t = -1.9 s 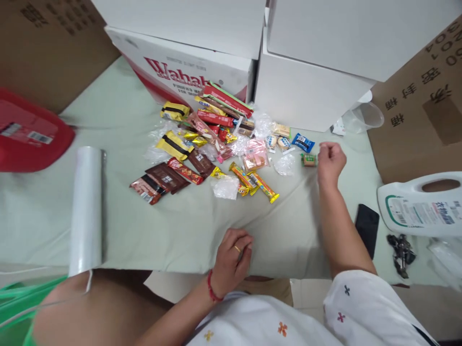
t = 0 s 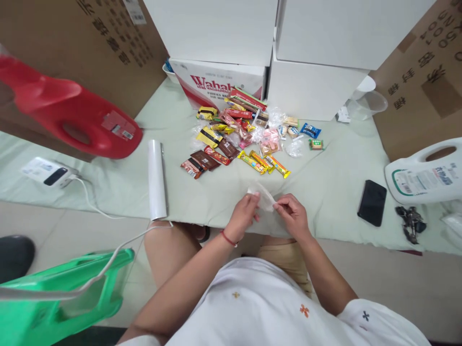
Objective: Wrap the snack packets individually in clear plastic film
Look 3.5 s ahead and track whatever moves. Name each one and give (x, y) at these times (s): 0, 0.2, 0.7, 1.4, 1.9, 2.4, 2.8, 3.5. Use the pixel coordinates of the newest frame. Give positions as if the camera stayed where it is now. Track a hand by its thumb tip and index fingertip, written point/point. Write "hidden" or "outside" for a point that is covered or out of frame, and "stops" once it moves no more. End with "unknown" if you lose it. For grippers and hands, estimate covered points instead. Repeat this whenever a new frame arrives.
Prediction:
clear plastic film sheet: (264, 197) (262, 189) (260, 197) (258, 197) (259, 198) (256, 207) (262, 201) (266, 214)
left hand: (257, 193)/(256, 203) (258, 194)/(254, 199) (251, 203)/(247, 207) (237, 185)/(236, 196) (236, 190)/(230, 195) (230, 195)/(228, 187) (252, 186)/(251, 197) (238, 190)/(231, 198)
right hand: (275, 205)/(276, 207) (284, 203)/(285, 209) (283, 188)/(284, 189) (281, 193)/(283, 194) (288, 196)/(292, 195) (290, 193)/(293, 193) (290, 183)/(292, 182) (292, 196)/(292, 194)

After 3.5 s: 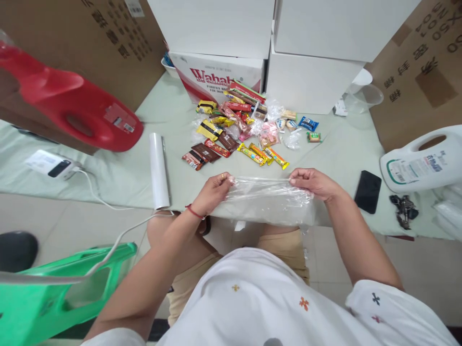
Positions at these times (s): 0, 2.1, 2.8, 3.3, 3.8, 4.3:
clear plastic film sheet: (266, 201) (255, 193) stops
pink snack packet: (269, 139) (280, 142) (262, 191) stops
pink snack packet: (269, 130) (269, 130) (269, 130) (269, 136) (287, 157) (260, 188)
left hand: (238, 178)/(231, 186) (248, 194)/(251, 180) (247, 188)/(248, 176) unknown
right hand: (290, 182)/(290, 182) (284, 134)/(289, 134) (275, 177)/(278, 179) (267, 143)/(270, 135) (279, 162)/(283, 156) (260, 212)/(261, 195)

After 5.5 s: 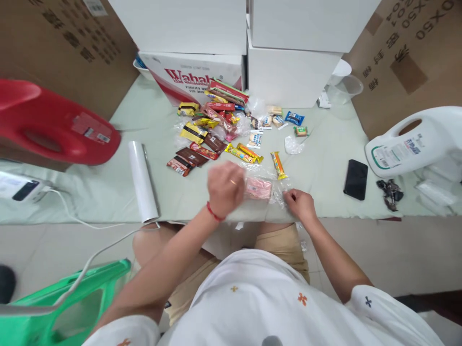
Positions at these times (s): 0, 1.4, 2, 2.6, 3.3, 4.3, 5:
clear plastic film sheet: (260, 190) (241, 189) (267, 194) (278, 201) (264, 192) (263, 199) (258, 193)
pink snack packet: (258, 189) (259, 188) (265, 194) (269, 194) (265, 190) (264, 198) (258, 193)
pink snack packet: (258, 186) (258, 186) (265, 192) (269, 192) (265, 189) (263, 197) (258, 191)
right hand: (286, 193)/(288, 203) (263, 201)/(250, 199) (270, 203)/(261, 204) (289, 189)/(288, 192) (267, 189)/(263, 189) (265, 188)/(258, 188) (266, 199)/(254, 189)

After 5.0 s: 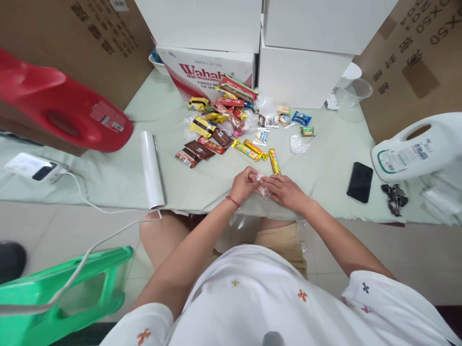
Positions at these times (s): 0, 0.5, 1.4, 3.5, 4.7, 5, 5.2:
clear plastic film sheet: (262, 185) (272, 188) (329, 130) (331, 102) stops
pink snack packet: (262, 186) (272, 188) (329, 130) (331, 102) stops
pink snack packet: (262, 185) (272, 186) (329, 129) (331, 101) stops
bunch of crumpled plastic film: hidden hidden hidden hidden hidden (315, 243) (337, 227)
left hand: (259, 182)/(257, 176) (272, 195)/(270, 183) (264, 182)/(265, 176) (222, 230)/(232, 236) (221, 228)/(229, 228) (233, 217)/(243, 217) (232, 199)/(239, 199)
right hand: (269, 194)/(258, 184) (277, 187)/(273, 171) (332, 129)/(331, 130) unknown

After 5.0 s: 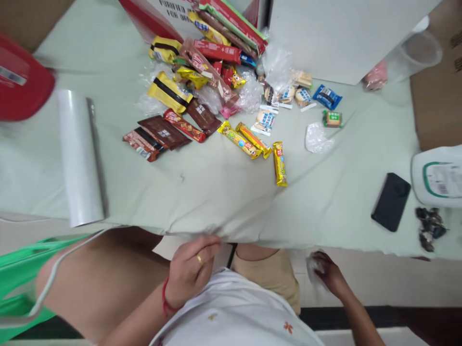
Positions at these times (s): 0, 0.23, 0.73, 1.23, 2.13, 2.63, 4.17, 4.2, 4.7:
bunch of crumpled plastic film: (315, 268) (378, 309) (338, 185) (311, 100) stops
clear plastic film sheet: hidden hidden hidden hidden (248, 195) (236, 202) (231, 212) (232, 210) (216, 218)
left hand: (209, 251)/(223, 254) (210, 221)/(221, 219) (208, 211)/(217, 209) (207, 211)/(216, 211) (233, 197)/(223, 196) (232, 206)/(233, 203) (204, 188)/(208, 204) (201, 188)/(207, 204) (178, 187)/(196, 204)
right hand: (309, 264)/(310, 259) (374, 312)/(360, 288) unknown

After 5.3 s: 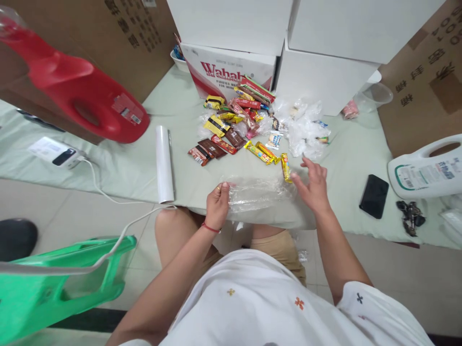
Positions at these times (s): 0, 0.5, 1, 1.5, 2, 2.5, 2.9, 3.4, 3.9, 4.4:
clear plastic film sheet: (258, 195) (255, 182) (252, 192) (255, 183) (259, 189) (257, 196) stops
pair of yellow snack bars: (262, 152) (262, 152) (262, 152) (262, 152) (262, 152) (262, 152) (257, 148) (246, 194) (257, 194) (259, 191)
left hand: (229, 183)/(234, 188) (223, 165)/(204, 153) (265, 196)/(259, 203) (240, 195)/(235, 197) (253, 205)/(263, 202) (235, 191)/(234, 178) (232, 204)/(229, 187) (233, 204)/(228, 186) (232, 201)/(226, 185) (273, 216)/(272, 197)
right hand: (292, 176)/(298, 164) (290, 189)/(286, 191) (273, 203)/(269, 196) (287, 174)/(287, 179) (288, 199)/(290, 205) (306, 164)/(307, 168) (261, 157)/(266, 151) (248, 202)/(256, 199) (263, 184)/(274, 181) (286, 157)/(290, 163)

